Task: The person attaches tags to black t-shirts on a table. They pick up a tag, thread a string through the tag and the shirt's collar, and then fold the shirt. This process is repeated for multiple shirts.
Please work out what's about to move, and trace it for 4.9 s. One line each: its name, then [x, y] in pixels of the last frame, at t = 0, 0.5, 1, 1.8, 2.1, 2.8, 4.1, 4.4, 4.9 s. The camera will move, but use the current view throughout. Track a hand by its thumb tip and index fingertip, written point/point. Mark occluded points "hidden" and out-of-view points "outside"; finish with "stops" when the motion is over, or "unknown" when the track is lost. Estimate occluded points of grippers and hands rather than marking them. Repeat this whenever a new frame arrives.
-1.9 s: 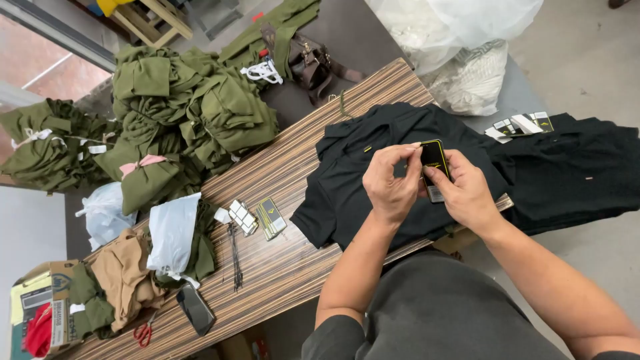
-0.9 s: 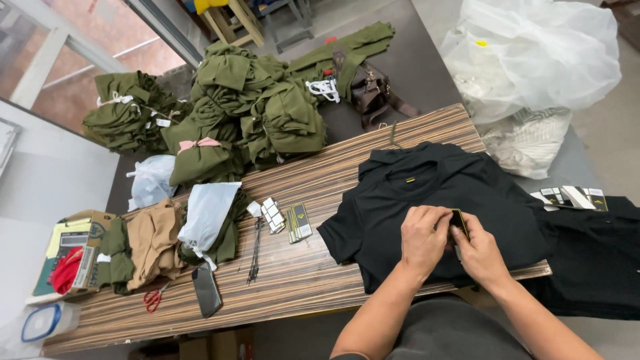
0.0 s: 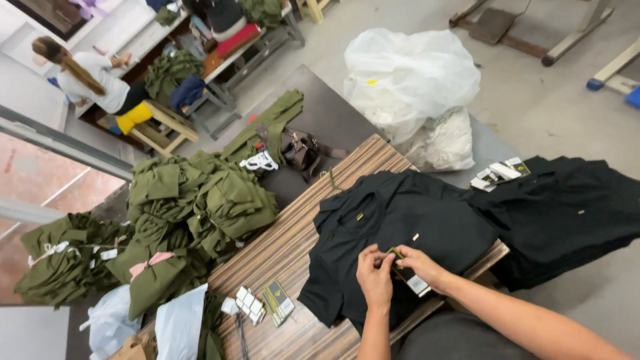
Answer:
black and yellow hang tag: [408, 272] [396, 257] [397, 252] [390, 259] [390, 258] [393, 265] [399, 269] [388, 267] [380, 261]
white patterned hang tag: [414, 280] hidden hidden hidden hidden [401, 270] hidden [402, 273] [394, 231]
left hand: [392, 256]/[389, 256] [384, 251]/[386, 248] [388, 246]/[387, 244] [372, 249]/[370, 245] [373, 249]/[370, 243] [369, 248]/[369, 243] [379, 248]/[378, 250] [367, 249]/[362, 248] [370, 237]/[358, 233]
right hand: [396, 264]/[390, 259] [384, 236]/[379, 241] [387, 225]/[386, 231] [380, 234]/[378, 240] [377, 237]/[375, 237] [378, 242]/[374, 244] [386, 248]/[377, 243] [388, 256]/[379, 246] [398, 224]/[397, 206]

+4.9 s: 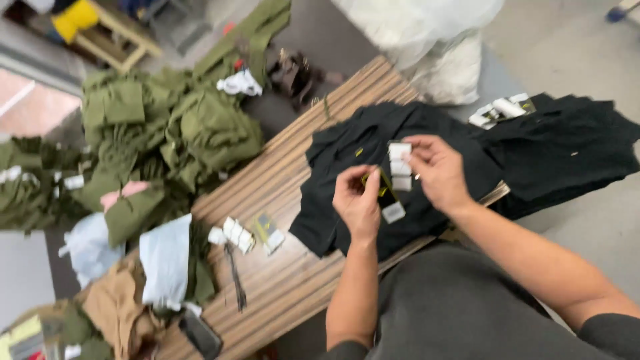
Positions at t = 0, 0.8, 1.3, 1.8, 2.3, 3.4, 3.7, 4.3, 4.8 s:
black and yellow hang tag: [386, 198] [416, 197] [409, 189] [403, 186] hidden [392, 199] [382, 194] [384, 182] [389, 184]
white patterned hang tag: [401, 166] [420, 164] [416, 186] hidden hidden hidden hidden hidden hidden
thin black tag string: [366, 190] [374, 218] [378, 210] [381, 186] hidden [373, 178] [369, 175] [363, 158] [365, 160]
left hand: [377, 171]/[364, 167] [407, 166]/[397, 170] [406, 165]/[393, 165] [397, 179]/[376, 165] [418, 168]/[427, 163] [380, 183]/[378, 181] [362, 178]/[361, 176] [354, 166]/[350, 159] [355, 160]/[353, 159]
right hand: [407, 158]/[408, 138] [425, 159]/[426, 141] [414, 172]/[409, 159] [404, 173]/[399, 161] [407, 176]/[404, 168] [372, 171]/[371, 171] [376, 167]/[376, 168] [372, 155]/[374, 151] [370, 150]/[375, 147]

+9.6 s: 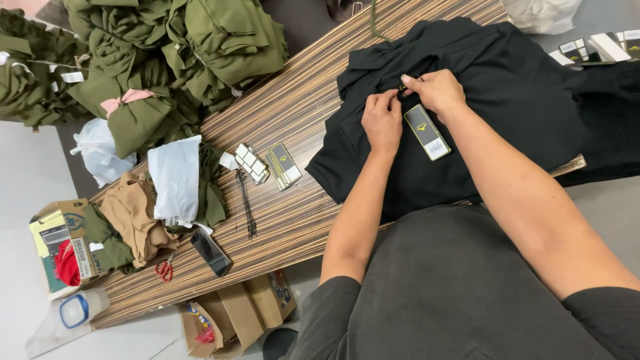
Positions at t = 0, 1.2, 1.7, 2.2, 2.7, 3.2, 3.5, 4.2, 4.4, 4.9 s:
black t-shirt: [452, 116] [452, 128] stops
left hand: [392, 97]/[395, 92] [402, 85]/[397, 81] [418, 86]/[417, 81] [418, 87]/[416, 85] [419, 82]/[415, 80] [423, 87]/[416, 83] [426, 88]/[419, 84] stops
right hand: [404, 79]/[407, 90] [408, 87]/[416, 86] [412, 84]/[414, 89] [408, 95]/[412, 96] [424, 83]/[413, 93] [428, 84]/[422, 91] stops

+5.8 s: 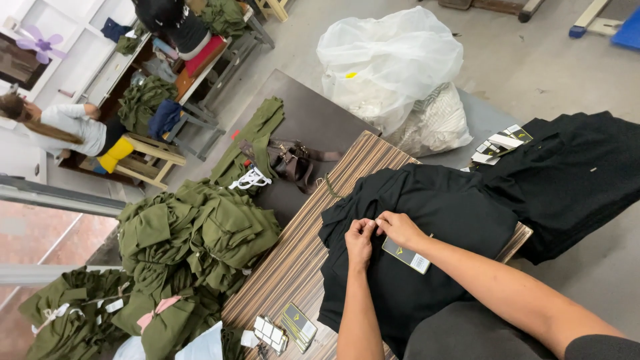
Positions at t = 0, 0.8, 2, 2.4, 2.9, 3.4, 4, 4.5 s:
black t-shirt: [416, 242] [418, 242] [423, 218] [595, 299] outside [567, 94] [551, 186] [551, 186]
left hand: [373, 220]/[373, 222] [382, 222]/[376, 220] outside [474, 354]/[472, 349] [594, 192]/[589, 179] [513, 159]/[506, 154] outside outside

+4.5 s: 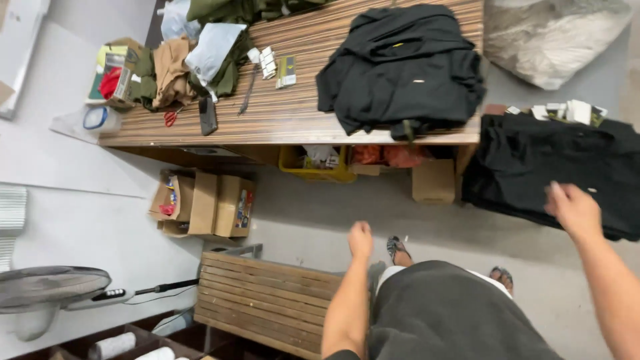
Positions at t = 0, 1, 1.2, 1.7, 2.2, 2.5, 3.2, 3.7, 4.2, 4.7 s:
black t-shirt: [402, 70] [414, 41] outside [414, 49] [413, 44] [409, 71] [404, 71] [402, 70] [392, 61] [392, 61]
black and yellow hang tag: [287, 71] [287, 71] [287, 71] [287, 71] [287, 71] [287, 71] [287, 71] [287, 71] [287, 71] [302, 73]
left hand: [367, 224]/[368, 227] [291, 55]/[296, 63] [247, 1]/[250, 8] outside [308, 84]/[308, 80] [324, 99]/[325, 96] [353, 89]/[347, 81] [331, 91]/[332, 86] [279, 88]/[278, 89] [307, 75]/[300, 81]
right hand: [555, 189]/[552, 203] [539, 27]/[536, 41] outside outside [521, 90]/[533, 76] [485, 92]/[494, 81] [439, 83]/[462, 63] unknown

